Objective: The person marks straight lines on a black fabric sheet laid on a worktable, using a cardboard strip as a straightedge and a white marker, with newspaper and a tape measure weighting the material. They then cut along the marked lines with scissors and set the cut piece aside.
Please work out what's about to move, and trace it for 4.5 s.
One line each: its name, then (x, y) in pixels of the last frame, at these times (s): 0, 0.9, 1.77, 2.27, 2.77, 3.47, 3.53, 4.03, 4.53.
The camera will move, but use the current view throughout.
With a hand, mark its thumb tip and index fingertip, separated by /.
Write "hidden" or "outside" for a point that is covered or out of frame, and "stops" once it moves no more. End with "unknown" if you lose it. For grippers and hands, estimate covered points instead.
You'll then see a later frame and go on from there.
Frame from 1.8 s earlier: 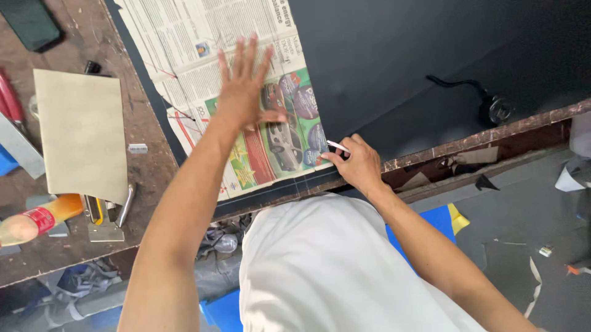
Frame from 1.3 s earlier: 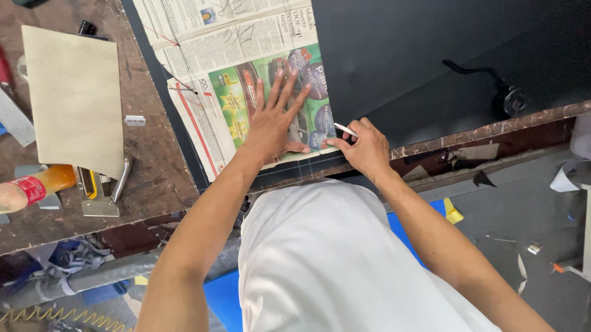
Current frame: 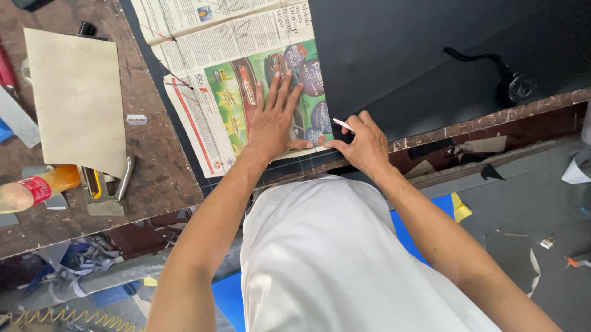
newspaper pattern sheet: (238, 57) (238, 59) (237, 56) (243, 82) stops
white marker pen: (344, 124) (344, 124) (344, 124) (342, 124) (449, 132) outside hidden hidden hidden
left hand: (310, 153)/(300, 83) (315, 152)/(297, 82) (316, 152)/(297, 82) (315, 152)/(296, 80) (307, 151)/(291, 81) (279, 152)/(271, 99) (279, 149)/(274, 93) (287, 149)/(280, 91) (309, 148)/(275, 93)
right hand: (327, 145)/(348, 136) (327, 145)/(348, 135) (327, 146)/(349, 134) (327, 145)/(346, 133) (440, 133)/(445, 132) outside outside unknown

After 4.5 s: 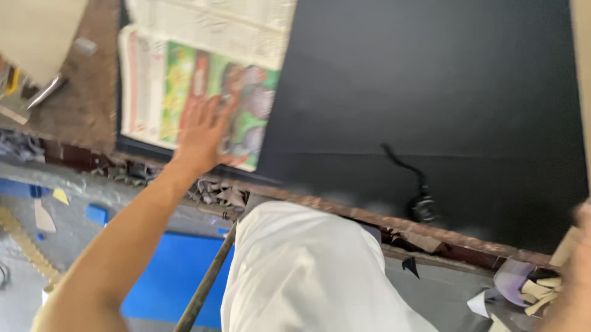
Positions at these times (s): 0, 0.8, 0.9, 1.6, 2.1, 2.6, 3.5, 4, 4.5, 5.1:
round dark metal weight: hidden (236, 137) (240, 139) (244, 143) stops
left hand: (239, 162)/(230, 99) (243, 167)/(233, 99) (240, 165)/(236, 100) (236, 166)/(239, 104) (237, 166)/(240, 104) (189, 146)/(180, 97) (188, 147)/(179, 96) (235, 161)/(243, 117) stops
right hand: (552, 205)/(569, 199) (241, 158)/(235, 121) (245, 158)/(240, 122) (244, 162)/(242, 125) (244, 164)/(243, 125) (245, 168)/(249, 124) (243, 169)/(244, 125) stops

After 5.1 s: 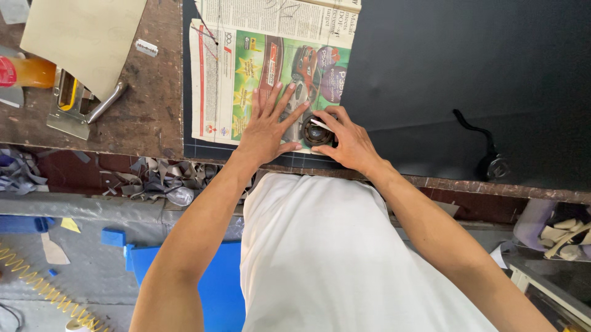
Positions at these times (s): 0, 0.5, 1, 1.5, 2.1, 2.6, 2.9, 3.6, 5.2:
white marker pen: (321, 124) (322, 124) (322, 125) (326, 125) (437, 151) (536, 190) outside outside hidden
right hand: (314, 152)/(316, 111) (313, 152)/(315, 110) (313, 153)/(315, 110) (317, 154)/(323, 106) (419, 150)/(437, 133) (535, 186)/(537, 182) outside outside unknown

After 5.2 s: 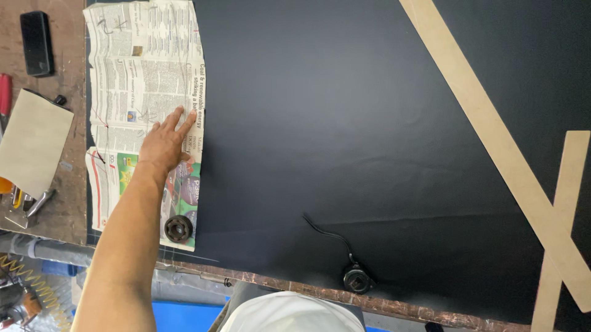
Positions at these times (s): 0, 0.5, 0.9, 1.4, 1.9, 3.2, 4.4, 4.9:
white marker pen: hidden hidden hidden (373, 188) (361, 172) (232, 119) (228, 118) (338, 177)
steel open-ended wrench: hidden hidden hidden (340, 187) (311, 171) (311, 171) (311, 171) (321, 170)
flat rectangular metal plate: hidden hidden hidden (325, 153) (303, 147) stops
left hand: (191, 160)/(197, 109) (192, 161)/(199, 109) (194, 162)/(198, 109) (201, 155)/(192, 107) (197, 115)/(199, 88) (199, 53)/(207, 30) (197, 48)/(208, 26) (194, 46)/(208, 25)

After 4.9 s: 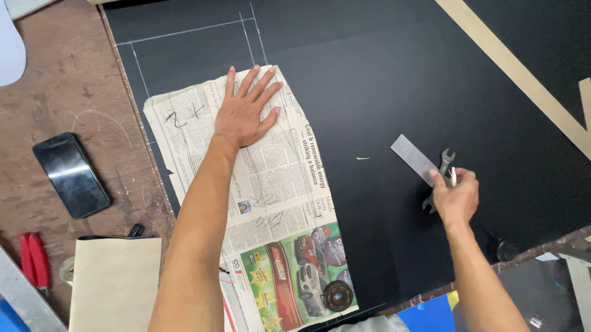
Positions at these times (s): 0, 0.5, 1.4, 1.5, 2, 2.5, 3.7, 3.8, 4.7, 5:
white marker pen: (453, 177) (444, 191) (432, 178) (434, 178) (431, 155) (312, 134) (503, 242) (504, 244) (465, 282) (448, 266)
steel open-ended wrench: (440, 177) (428, 188) (322, 200) stops
flat rectangular metal plate: (420, 163) (420, 163) (420, 162) (420, 161) (410, 158) (292, 135) hidden hidden (258, 113) (258, 113)
black tape measure with strap: (503, 250) (503, 250) (503, 250) (503, 250) (503, 250) (503, 250) (503, 243) (506, 240) (480, 300) (445, 277)
left hand: (278, 109)/(280, 83) (277, 109)/(280, 83) (279, 108)/(281, 84) (279, 108)/(281, 84) (278, 107)/(281, 81) (268, 104)/(276, 70) (316, 316)/(310, 300) (315, 318)/(307, 302) (468, 327)/(483, 291) (445, 295)/(439, 260)
right hand: (430, 172)/(453, 171) (423, 185)/(425, 187) (414, 179)/(431, 164) (418, 177)/(435, 162) (411, 162)/(412, 163) (296, 136)/(298, 138) (483, 247)/(505, 228) (484, 250)/(509, 227) (465, 307)/(457, 272) (436, 285)/(436, 273)

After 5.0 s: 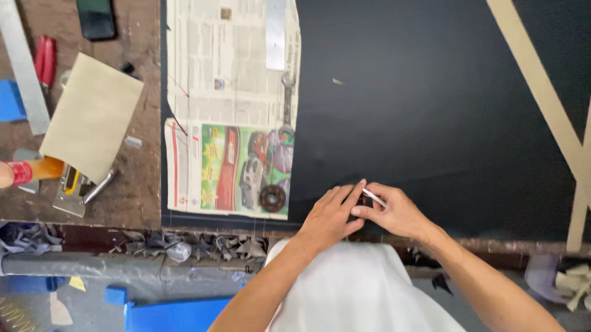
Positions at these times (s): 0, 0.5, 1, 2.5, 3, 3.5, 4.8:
white marker pen: (374, 197) outside outside outside outside outside outside
black tape measure with strap: (366, 203) (269, 69) (275, 9) (281, 12) stops
left hand: (360, 219)/(362, 179) (280, 88)/(274, 75) (276, 19)/(272, 21) (281, 22)/(277, 26) (281, 23)/(278, 27) (282, 23)/(279, 27) (286, 30)/(280, 38)
right hand: (355, 209)/(362, 203) outside outside outside outside outside outside

